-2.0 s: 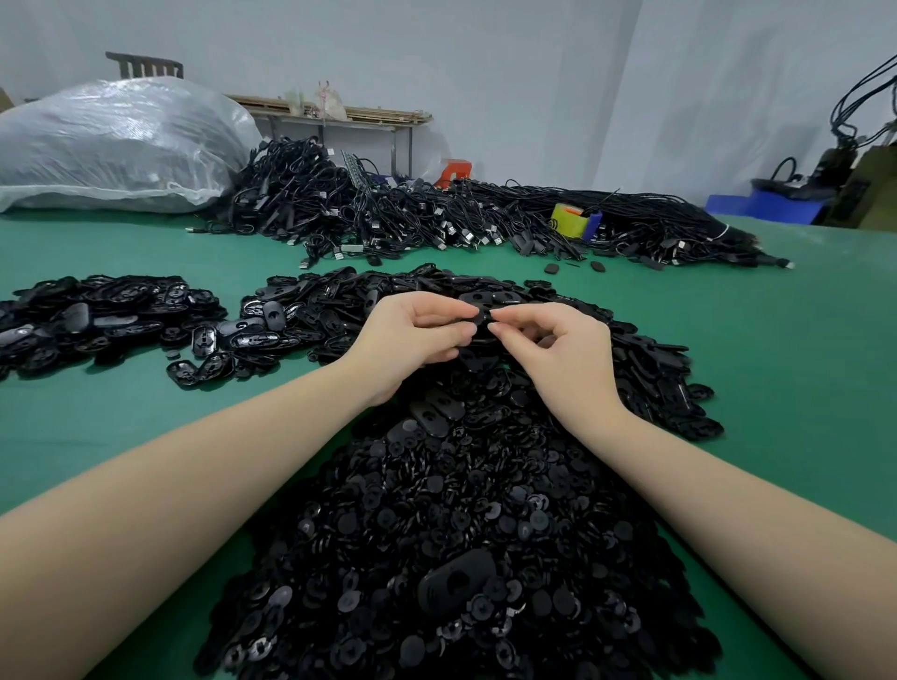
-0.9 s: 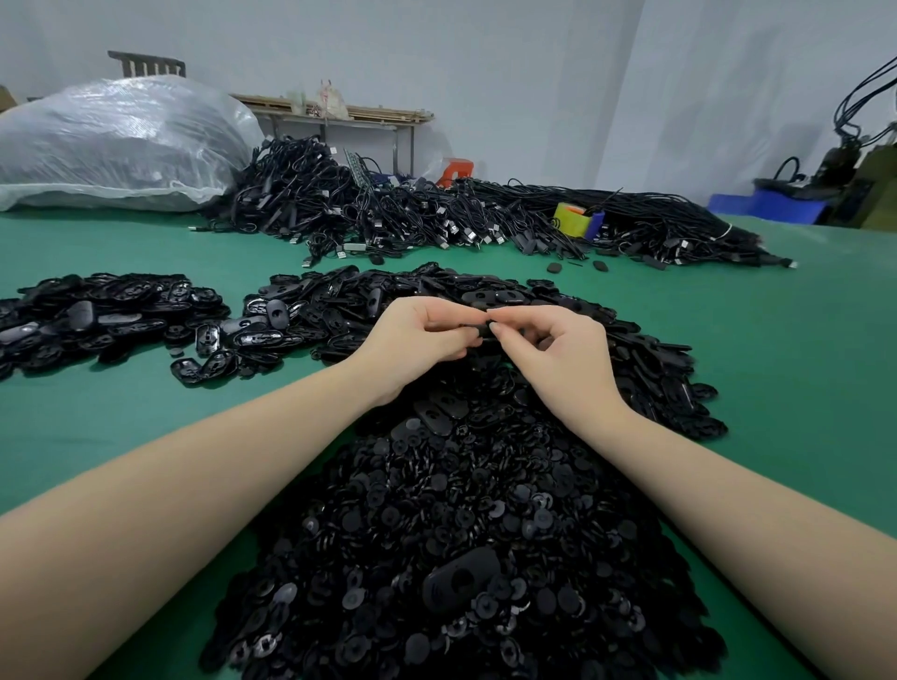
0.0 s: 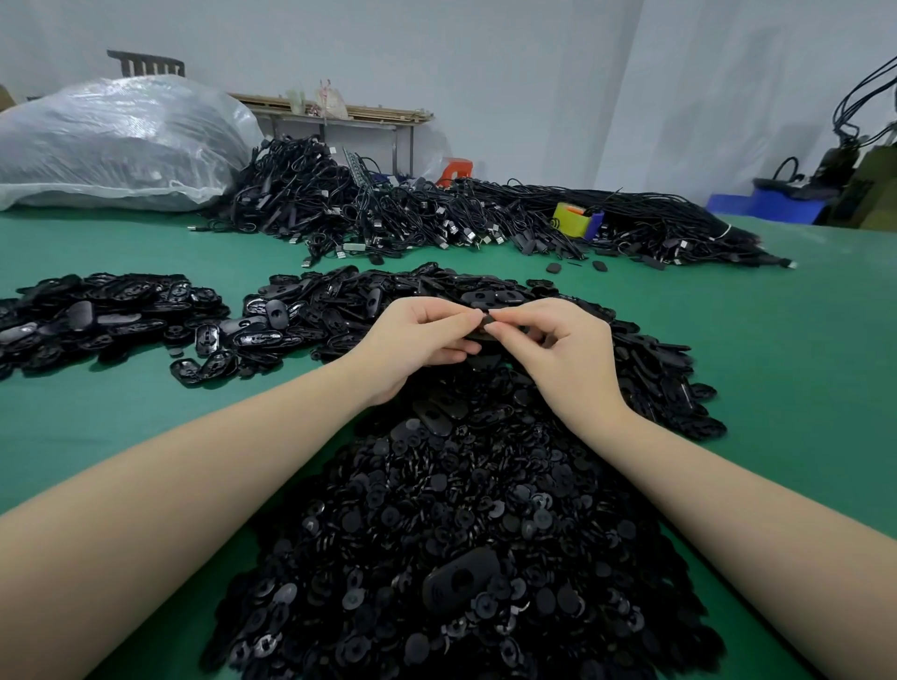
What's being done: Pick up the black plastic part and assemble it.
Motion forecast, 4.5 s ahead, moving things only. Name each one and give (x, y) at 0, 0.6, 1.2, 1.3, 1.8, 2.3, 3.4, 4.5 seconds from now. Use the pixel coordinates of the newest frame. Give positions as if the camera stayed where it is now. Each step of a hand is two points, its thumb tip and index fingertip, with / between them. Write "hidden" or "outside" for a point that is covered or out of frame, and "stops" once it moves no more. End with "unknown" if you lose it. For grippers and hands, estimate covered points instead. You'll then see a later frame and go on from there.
left hand: (477, 317)/(489, 318) (478, 322)/(484, 312) (476, 324)/(483, 310) (477, 325)/(482, 312) (477, 328)/(484, 308) (483, 335)/(496, 320) stops
right hand: (494, 325)/(490, 313) (488, 329)/(484, 316) (486, 331)/(476, 319) (486, 330)/(479, 320) (486, 336)/(477, 322) (492, 340)/(487, 327) stops

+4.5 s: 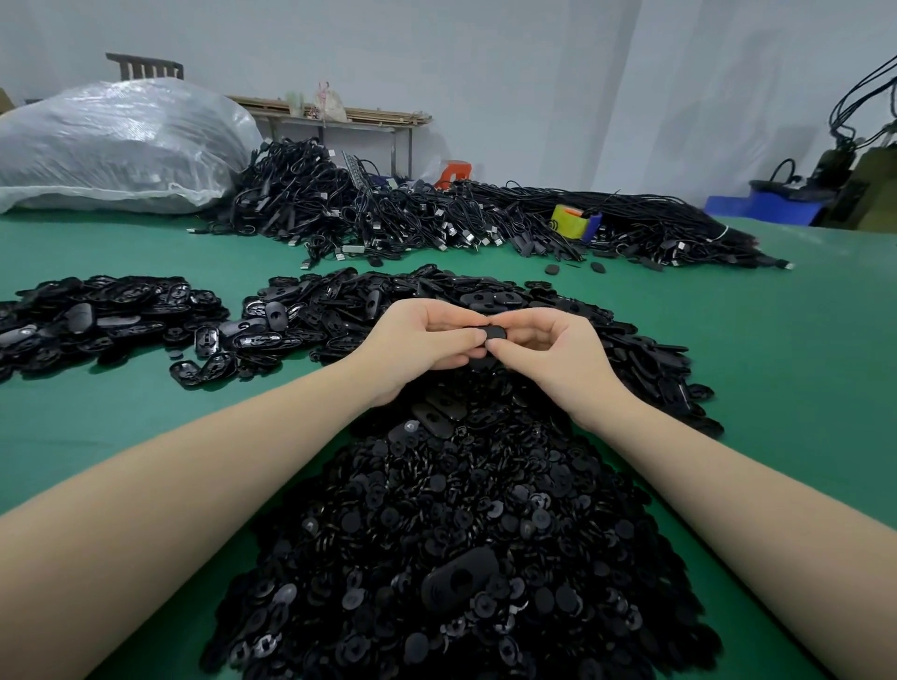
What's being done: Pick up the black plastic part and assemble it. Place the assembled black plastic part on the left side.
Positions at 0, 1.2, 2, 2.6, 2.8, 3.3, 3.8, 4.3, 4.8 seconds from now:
black oval plastic shell: (489, 334) (486, 335) (486, 338) (484, 336) (484, 341) (484, 340) (492, 335) (456, 281) hidden
left hand: (484, 334)/(491, 321) (484, 335)/(492, 315) (485, 340)/(496, 320) (483, 340)/(492, 317) (482, 343)/(494, 324) (482, 345)/(493, 324) (488, 334)/(499, 315) (450, 290)/(447, 272) (187, 286)/(189, 274)
right hand: (490, 345)/(488, 322) (489, 340)/(487, 323) (492, 345)/(488, 330) (490, 344)/(488, 330) (489, 348)/(490, 336) (490, 347)/(492, 336) (517, 308)/(499, 322) (535, 293)/(509, 315) (523, 300)/(501, 318)

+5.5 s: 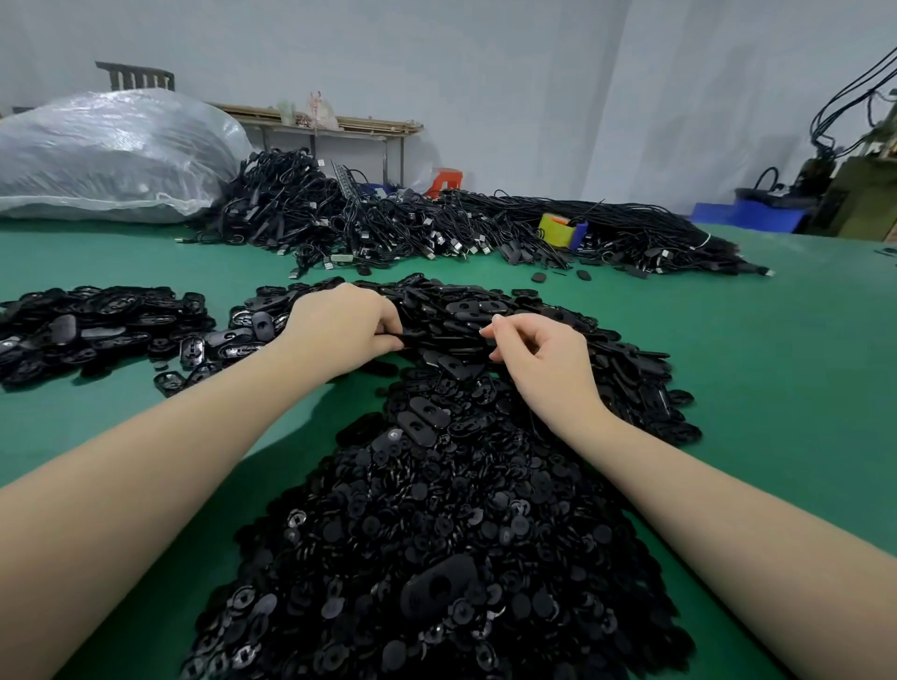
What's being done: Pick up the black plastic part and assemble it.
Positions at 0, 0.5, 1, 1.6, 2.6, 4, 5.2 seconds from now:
black oval plastic shell: hidden (436, 314) (440, 304) (450, 310) (456, 320) (458, 321) (468, 336)
small round black button: hidden hidden hidden hidden (437, 442) (490, 329) (472, 337)
left hand: (404, 335)/(400, 329) (443, 311)/(442, 310) (439, 298)/(440, 301) (444, 311)/(449, 292) (450, 322)/(450, 310) (443, 322)/(454, 306) (468, 330)/(477, 336)
right hand: (500, 317)/(480, 335) (431, 382)/(440, 389) (441, 424)/(459, 414) (458, 421)/(455, 415) (430, 433)/(433, 434) (492, 331)/(490, 336) (473, 348)/(465, 327)

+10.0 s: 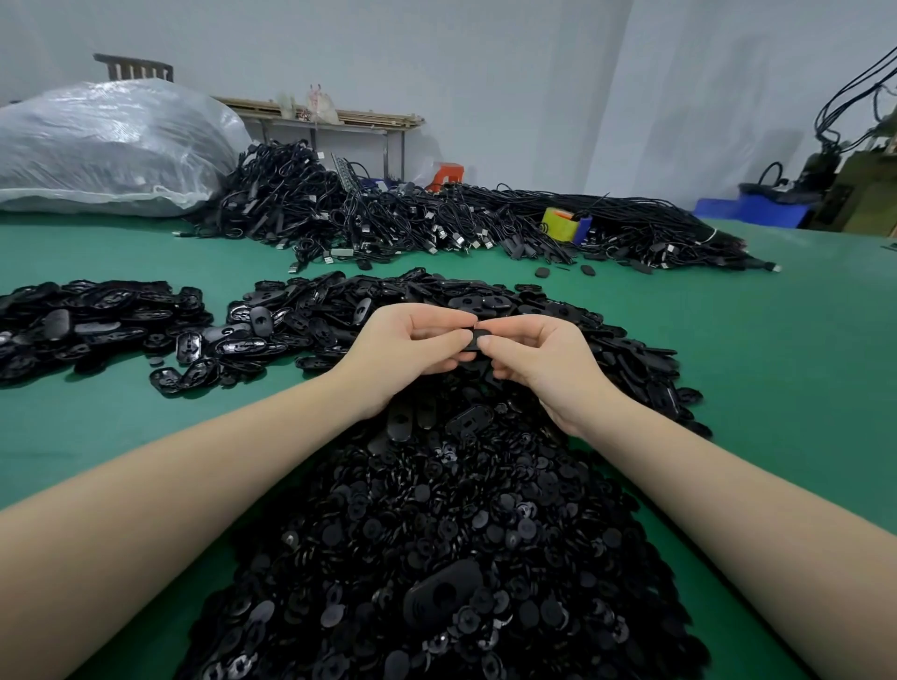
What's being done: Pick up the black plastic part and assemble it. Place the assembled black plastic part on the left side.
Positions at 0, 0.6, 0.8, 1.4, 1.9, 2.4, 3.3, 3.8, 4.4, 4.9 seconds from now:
left hand: (467, 336)/(478, 320) (470, 343)/(478, 321) (471, 343)/(479, 320) (471, 344)/(482, 323) (471, 346)/(479, 326) (474, 341)/(488, 323) (244, 257)/(250, 238) (368, 316)/(375, 315) (404, 330)/(409, 321) (419, 328)/(427, 322)
right hand: (479, 341)/(474, 330) (478, 345)/(475, 333) (477, 348)/(475, 335) (479, 349)/(475, 337) (476, 351)/(474, 339) (512, 305)/(497, 307) (503, 313)/(488, 317) (498, 318)/(483, 320) stops

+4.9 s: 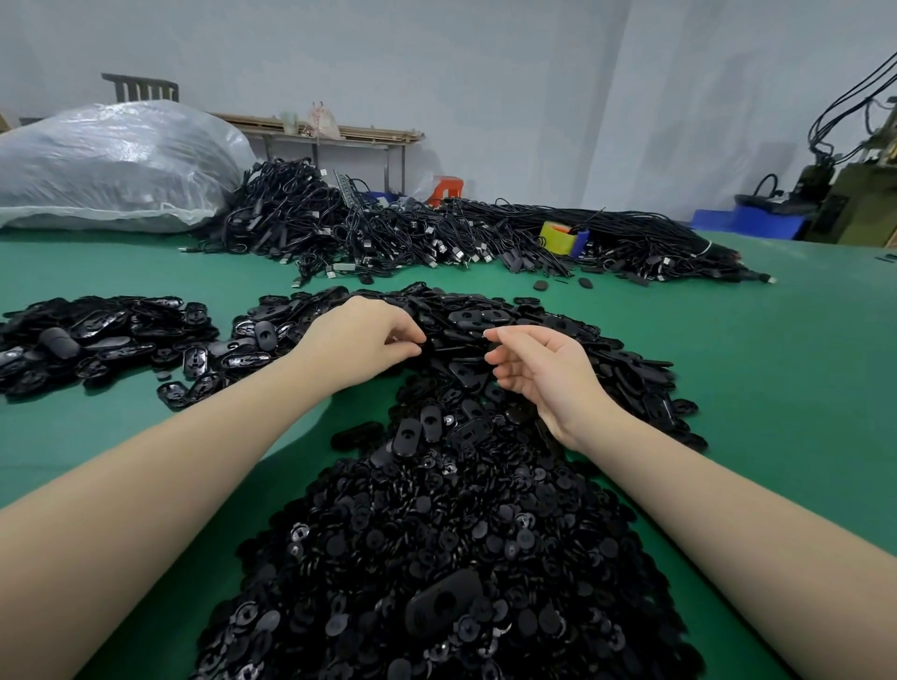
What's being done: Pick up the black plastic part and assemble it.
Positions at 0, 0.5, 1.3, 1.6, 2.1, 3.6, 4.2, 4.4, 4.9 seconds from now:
black oval plastic shell: (426, 345) (490, 338) (460, 308) (431, 302) (456, 320) (468, 330) (472, 338) stops
left hand: (420, 341)/(428, 335) (473, 331)/(488, 326) (451, 297)/(448, 303) (427, 299)/(431, 304) (446, 325)/(461, 314) (455, 334)/(463, 318) (473, 340)/(477, 326) (473, 333)/(482, 327) (472, 332)/(479, 337)
right hand: (496, 335)/(482, 334) (479, 344)/(471, 336) (431, 500)/(430, 483) (424, 458)/(426, 459) (447, 395)/(410, 359) (491, 326)/(479, 308) (486, 341)/(479, 321) (484, 343)/(475, 320) (478, 343)/(476, 328)

